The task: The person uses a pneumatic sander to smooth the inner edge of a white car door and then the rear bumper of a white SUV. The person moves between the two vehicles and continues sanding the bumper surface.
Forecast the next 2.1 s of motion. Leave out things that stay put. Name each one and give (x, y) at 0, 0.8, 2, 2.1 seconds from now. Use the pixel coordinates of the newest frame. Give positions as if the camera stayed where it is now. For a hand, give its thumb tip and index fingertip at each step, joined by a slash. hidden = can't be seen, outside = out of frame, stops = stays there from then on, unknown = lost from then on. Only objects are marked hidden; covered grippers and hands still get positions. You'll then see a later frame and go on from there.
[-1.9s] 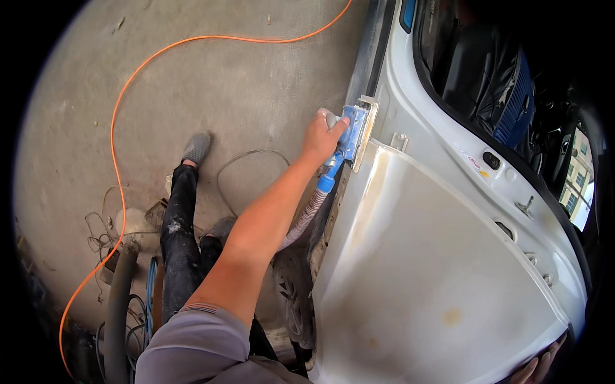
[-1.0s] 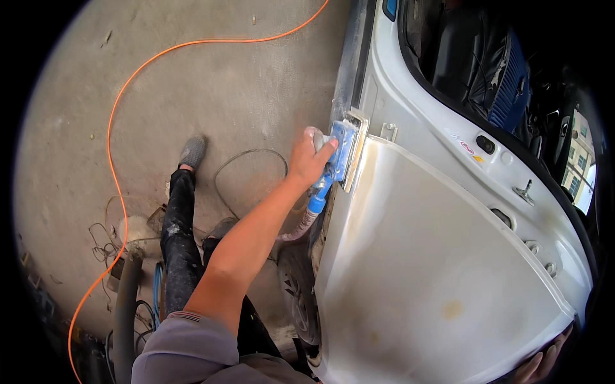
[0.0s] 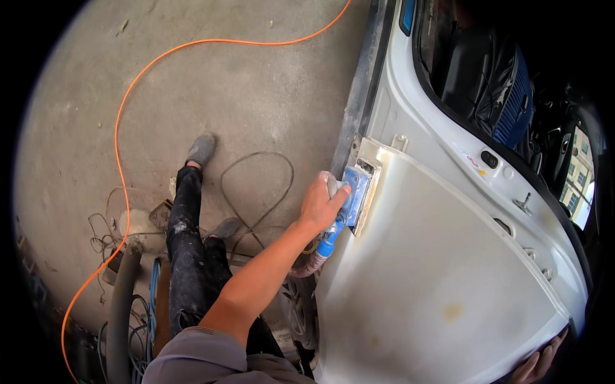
blue pneumatic sander with hose: (356, 195) (352, 195) (320, 149) (316, 152)
white rear car door: (443, 281) (444, 284) (441, 311) (441, 311)
left hand: (346, 181)/(331, 176) (346, 184)/(332, 177) (335, 135)/(322, 115) (332, 135)/(318, 117)
right hand: (545, 341)/(544, 338) (540, 354)/(554, 341) (524, 362)/(534, 360) (526, 363)/(527, 369)

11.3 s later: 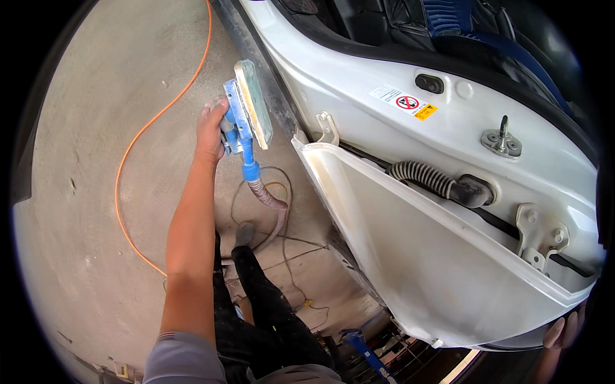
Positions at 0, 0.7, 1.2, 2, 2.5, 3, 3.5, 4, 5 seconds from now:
blue pneumatic sander with hose: (242, 108) (243, 174) (261, 155) (259, 151) (260, 159) (260, 157) (258, 156) (265, 147) (263, 154)
white rear car door: hidden (468, 287) (478, 309) (447, 315) (440, 320) (442, 322) (441, 326) (438, 326) (436, 323)
left hand: (225, 101)/(228, 96) (215, 163)/(234, 164) (238, 143)/(258, 153) (239, 140)/(257, 147) (241, 147)/(258, 157) (243, 150)/(259, 159) (241, 147)/(257, 156) (251, 131)/(262, 147) (275, 127)/(257, 139)

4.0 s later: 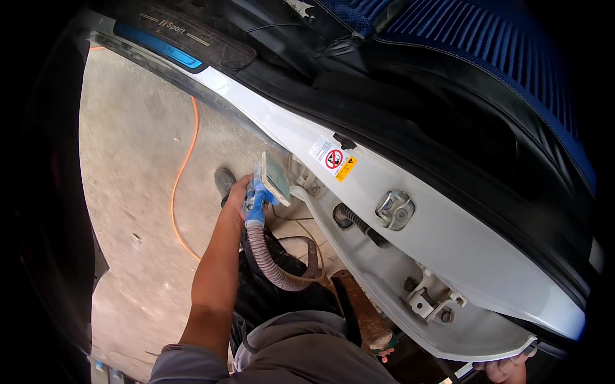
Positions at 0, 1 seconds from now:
left hand: (253, 174)/(265, 183) (268, 168)/(260, 177)

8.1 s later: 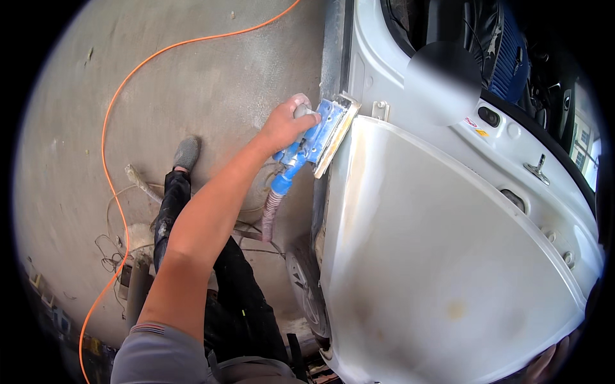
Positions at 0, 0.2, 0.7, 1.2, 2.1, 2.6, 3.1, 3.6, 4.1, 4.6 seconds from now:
blue pneumatic sander with hose: (324, 132) (336, 163) (331, 177) (325, 219) (319, 227) (323, 166) (243, 122) (135, 260) (184, 151) hidden
white rear car door: (450, 272) (456, 269) (459, 280) (461, 289) (463, 303) (463, 307) (480, 365) outside stops
left hand: (318, 118)/(309, 111) (326, 167)/(314, 156) (336, 177)/(310, 171) (328, 228)/(309, 220) (323, 238)/(304, 228) (326, 170)/(301, 157) (249, 135)/(216, 125) (145, 264)/(117, 228) unknown
right hand: (562, 332)/(563, 322) (558, 336)/(569, 321) (555, 344)/(572, 326) unknown

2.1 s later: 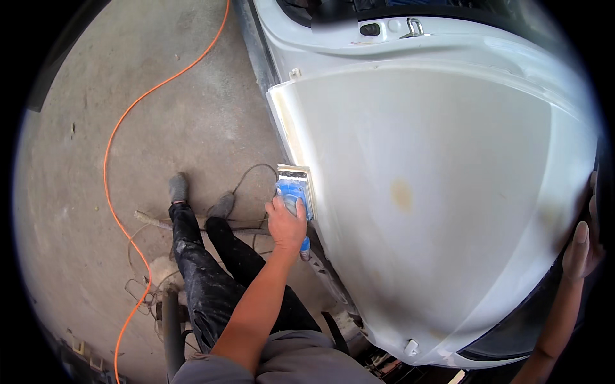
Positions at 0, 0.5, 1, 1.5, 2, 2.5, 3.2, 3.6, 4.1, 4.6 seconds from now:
blue pneumatic sander with hose: (293, 193) (272, 139) (197, 128) (130, 216) (161, 158) hidden hidden (66, 82) hidden hidden
white rear car door: (442, 206) (440, 208) (474, 256) (451, 340) stops
left hand: (300, 202)/(281, 199) (273, 140)/(253, 139) (203, 134)/(181, 137) (137, 218)/(122, 211) unknown
right hand: (572, 218)/(575, 208) (573, 213)/(572, 193) (560, 196)/(566, 193) (186, 292)/(193, 247) (175, 213)/(195, 192) (168, 207)/(193, 195) (113, 196)/(141, 186) (51, 139)/(75, 124) unknown

